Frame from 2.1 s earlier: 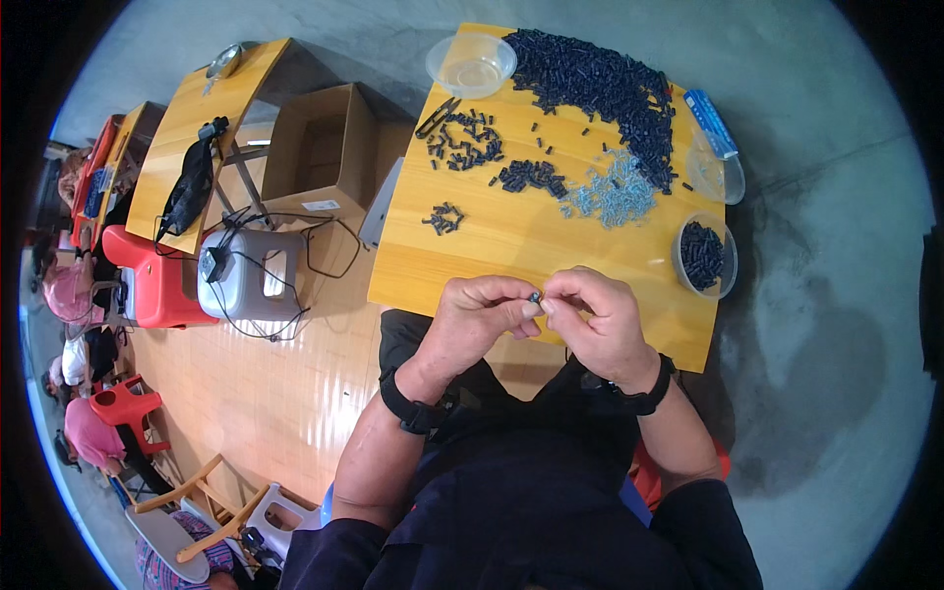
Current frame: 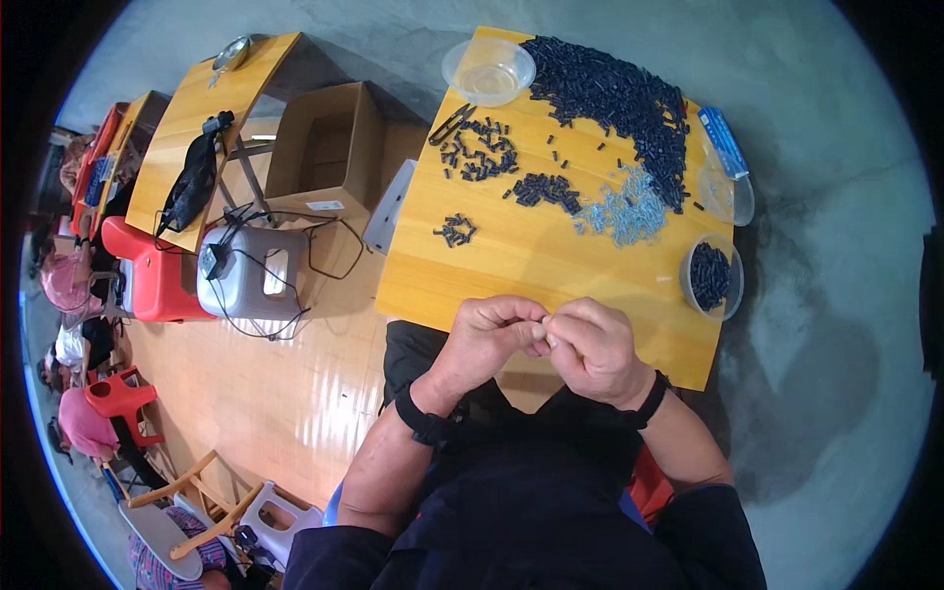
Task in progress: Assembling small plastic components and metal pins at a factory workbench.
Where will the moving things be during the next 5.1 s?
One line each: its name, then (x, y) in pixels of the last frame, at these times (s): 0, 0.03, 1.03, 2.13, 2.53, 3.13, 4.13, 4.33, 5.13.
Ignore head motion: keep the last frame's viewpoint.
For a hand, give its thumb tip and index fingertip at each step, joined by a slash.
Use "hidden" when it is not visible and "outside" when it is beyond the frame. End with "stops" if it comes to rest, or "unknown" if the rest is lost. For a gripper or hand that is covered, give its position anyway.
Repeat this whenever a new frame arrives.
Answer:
dark navy plastic sleeve: hidden hidden (511, 307) (526, 309) (542, 329) (543, 335) hidden hidden (551, 330)
dark navy plastic plug: hidden hidden hidden (557, 292) (556, 329) (553, 336) hidden hidden (557, 328)
small light blue insert: hidden hidden (512, 305) (528, 308) (543, 327) hidden hidden hidden hidden
left hand: (542, 327)/(547, 322) (541, 327)/(547, 322) (511, 313)/(515, 308) (521, 319)/(529, 309) (535, 337)/(543, 327) (541, 344)/(550, 334) (541, 334)/(548, 332) (542, 335)/(551, 334) (549, 338)/(557, 336)
right hand: (555, 332)/(549, 325) (555, 330)/(551, 323) (518, 193)/(514, 191) (571, 292)/(561, 285) (570, 332)/(563, 325) (571, 339)/(564, 330) (559, 331)/(549, 330) (563, 333)/(551, 332) (569, 333)/(550, 328)

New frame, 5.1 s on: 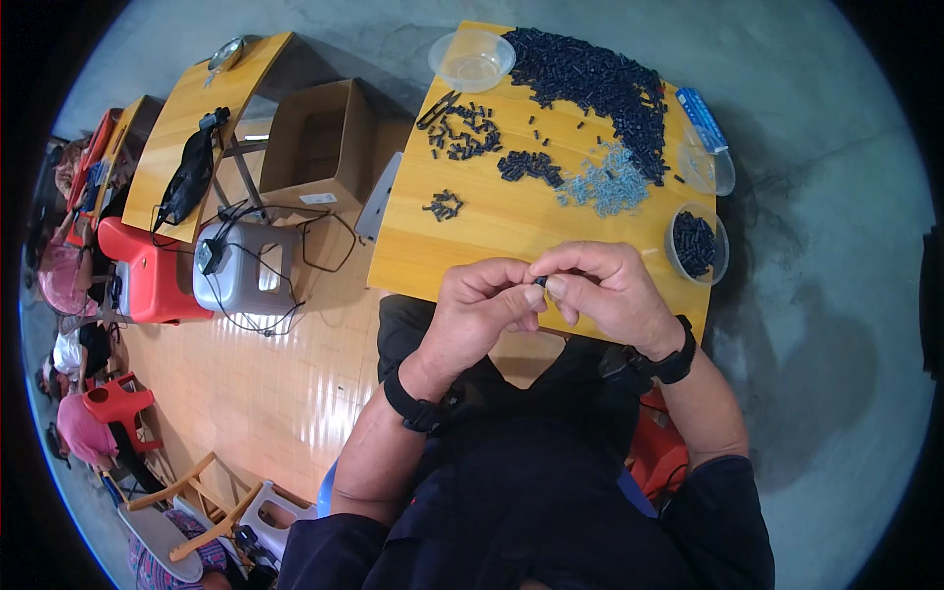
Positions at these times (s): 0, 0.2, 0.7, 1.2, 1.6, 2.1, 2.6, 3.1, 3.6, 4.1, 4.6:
dark navy plastic sleeve: (537, 282) (537, 279) (539, 289) (540, 289) (540, 287) (542, 284) (543, 281) (549, 302) (540, 296) hidden hidden
dark navy plastic plug: (543, 280) (541, 276) (539, 283) (541, 287) (542, 283) (543, 279) (545, 275) (550, 299) (541, 293) hidden hidden
left hand: (536, 290)/(543, 290) (531, 286)/(541, 283) (534, 294)/(539, 287) (537, 297)/(544, 294) (536, 287)/(543, 282) (540, 280)/(546, 275) (540, 294)/(548, 283) (547, 311)/(556, 303) (540, 313)/(550, 305) (535, 292)/(543, 284) (539, 295)/(546, 287)
right hand: (554, 283)/(536, 279) (556, 277)/(534, 269) (550, 276)/(537, 276) (547, 277)/(544, 280) (544, 268)/(541, 276) (554, 261)/(543, 266) (570, 245)/(545, 309) (556, 263)/(547, 328) (552, 258)/(536, 318) (544, 275)/(538, 280) (545, 278)/(542, 282)

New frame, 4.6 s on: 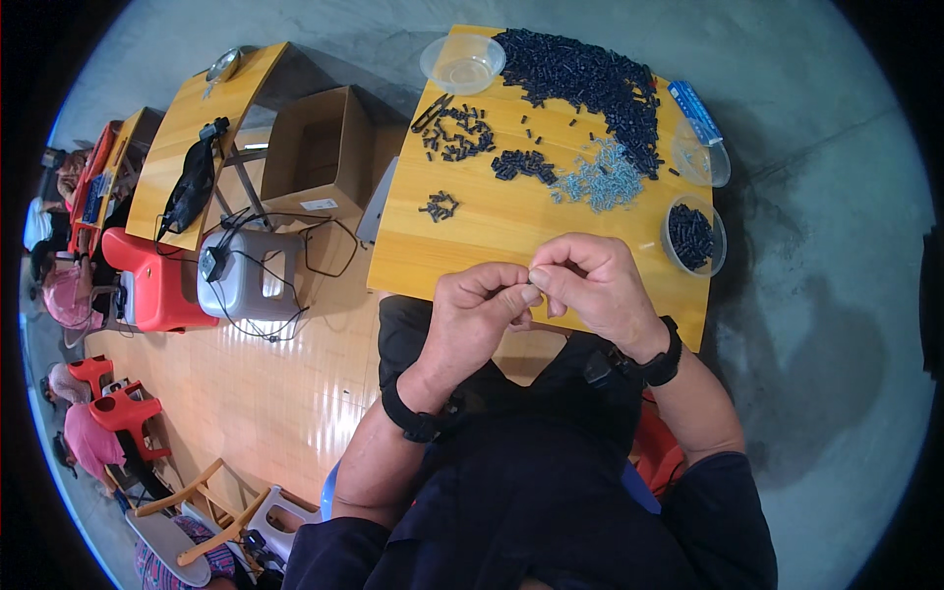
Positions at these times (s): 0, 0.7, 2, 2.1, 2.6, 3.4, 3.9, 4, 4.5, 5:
dark navy plastic sleeve: hidden (540, 290) (541, 290) (541, 289) hidden hidden (536, 298) (532, 296) (529, 310) (526, 298)
dark navy plastic plug: hidden (542, 287) (541, 287) (541, 287) hidden hidden (538, 295) (533, 292) (531, 308) (527, 293)
left hand: (532, 289)/(538, 282) (538, 293)/(543, 287) (541, 298)/(550, 297) (541, 298)/(550, 297) (538, 299)/(549, 291) (545, 333)/(561, 319) (536, 302)/(543, 296) (531, 306)/(537, 300) (533, 320)/(537, 312) (528, 306)/(532, 303)
right hand: (537, 273)/(534, 277) (547, 271)/(539, 276) (542, 251)/(552, 319) (542, 251)/(553, 319) (543, 261)/(552, 326) (540, 300)/(554, 351) (555, 280)/(535, 320) (557, 286)/(546, 297) (540, 298)/(533, 303) (538, 276)/(532, 285)

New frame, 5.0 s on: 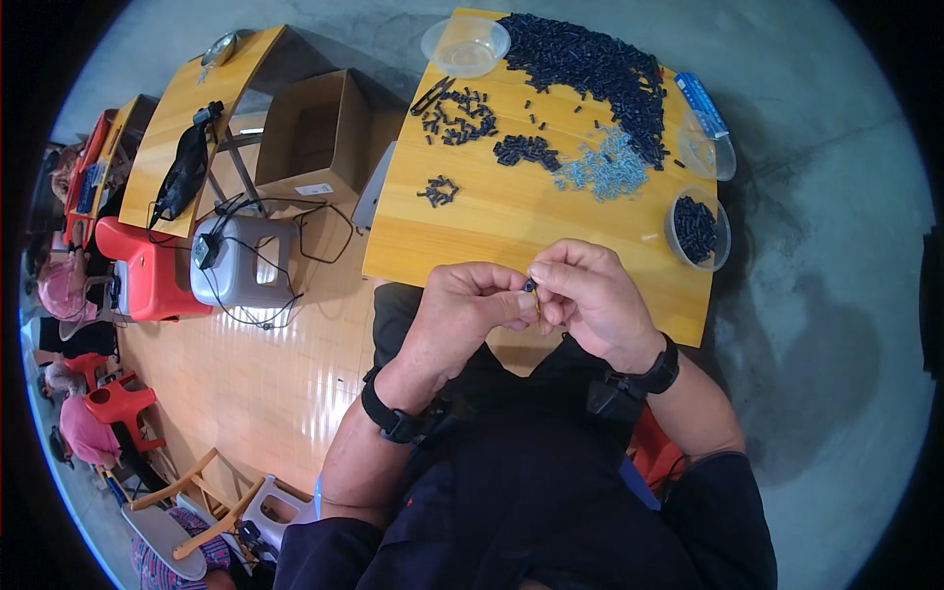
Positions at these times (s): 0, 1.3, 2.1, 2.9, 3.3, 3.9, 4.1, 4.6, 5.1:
dark navy plastic sleeve: (529, 288) (529, 293) (540, 284) (542, 307) hidden hidden hidden hidden hidden
dark navy plastic plug: (531, 283) (531, 290) (541, 280) (543, 304) hidden hidden hidden hidden hidden
left hand: (531, 297)/(536, 293) (534, 305)/(536, 297) (539, 300)/(542, 287) (547, 318)/(559, 299) (545, 318)/(561, 301) (543, 308)/(563, 291) (525, 306)/(541, 292) (530, 314)/(542, 303) (501, 272)/(501, 265)
right hand: (543, 266)/(536, 274) (542, 272)/(535, 278) (571, 241)/(560, 274) (547, 264)/(552, 329) (541, 281)/(551, 345) (539, 276)/(547, 326) (522, 279)/(528, 322) (542, 275)/(524, 327) (688, 221)/(677, 244)

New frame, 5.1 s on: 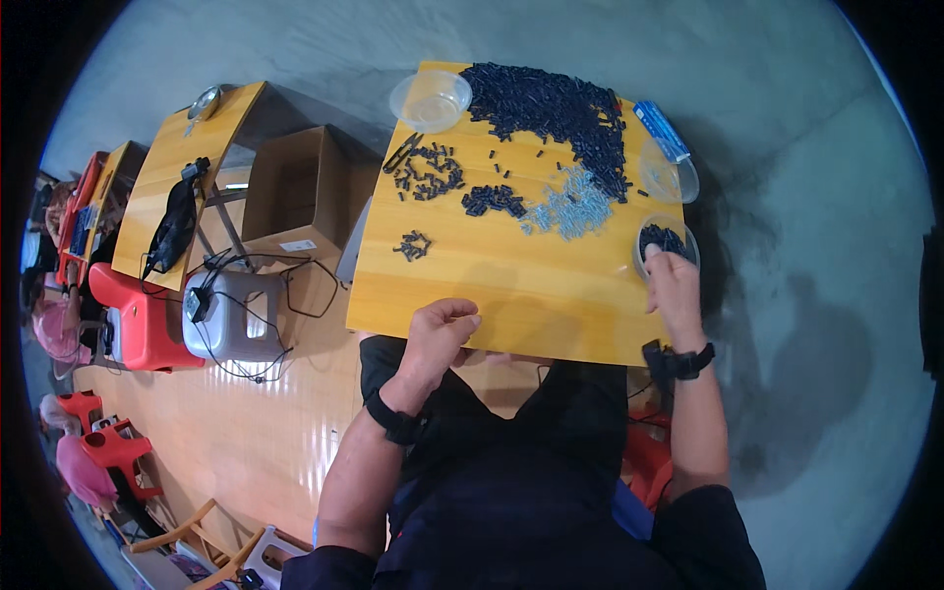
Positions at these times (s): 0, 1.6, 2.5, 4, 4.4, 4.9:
left hand: (476, 318)/(476, 311) (460, 293)/(463, 293) (462, 293)/(464, 291) (466, 217)/(454, 227) (474, 230)/(458, 227) (470, 241)/(461, 241)
right hand: (652, 248)/(645, 272) (534, 239)/(533, 237) (483, 255)/(489, 250) (530, 259)/(531, 256) (530, 258)/(532, 254) (527, 252)/(530, 253)

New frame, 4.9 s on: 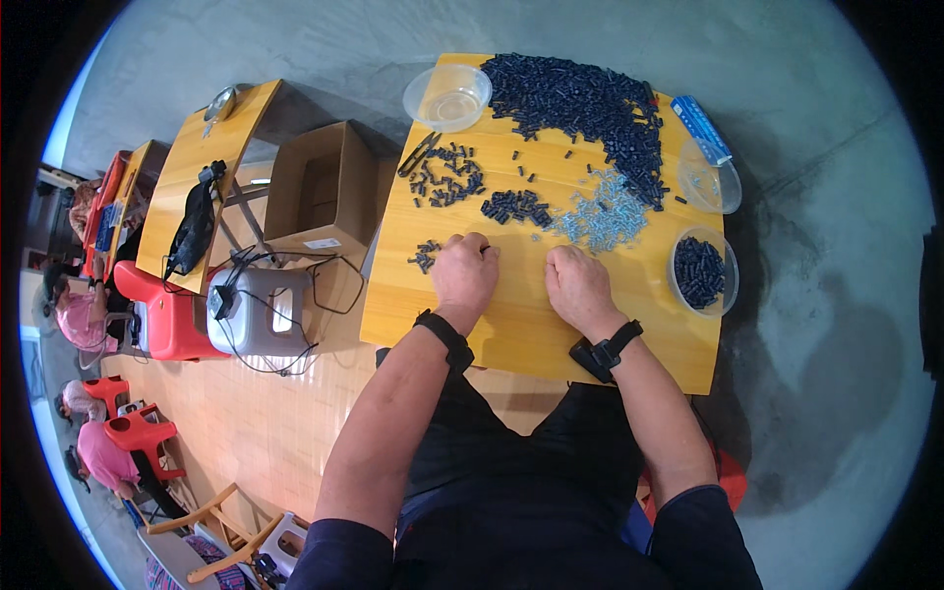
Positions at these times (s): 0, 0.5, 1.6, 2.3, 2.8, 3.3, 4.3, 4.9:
dark navy plastic sleeve: (484, 249) hidden (517, 348) (515, 354) (516, 354) (515, 351) hidden (503, 349)
left hand: (492, 251)/(482, 250) (496, 294)/(503, 304) (508, 352)/(520, 349) (505, 358)/(518, 352) (507, 361)/(517, 354) (509, 357)/(519, 354) (510, 358)/(522, 352) (500, 354)/(510, 352)
right hand: (552, 265)/(555, 265) (576, 268)/(572, 269) (536, 343)/(527, 341) (533, 354)/(525, 352) (529, 356)/(525, 354) (528, 351)/(524, 351) (524, 363)/(516, 354) (514, 355)/(511, 351)

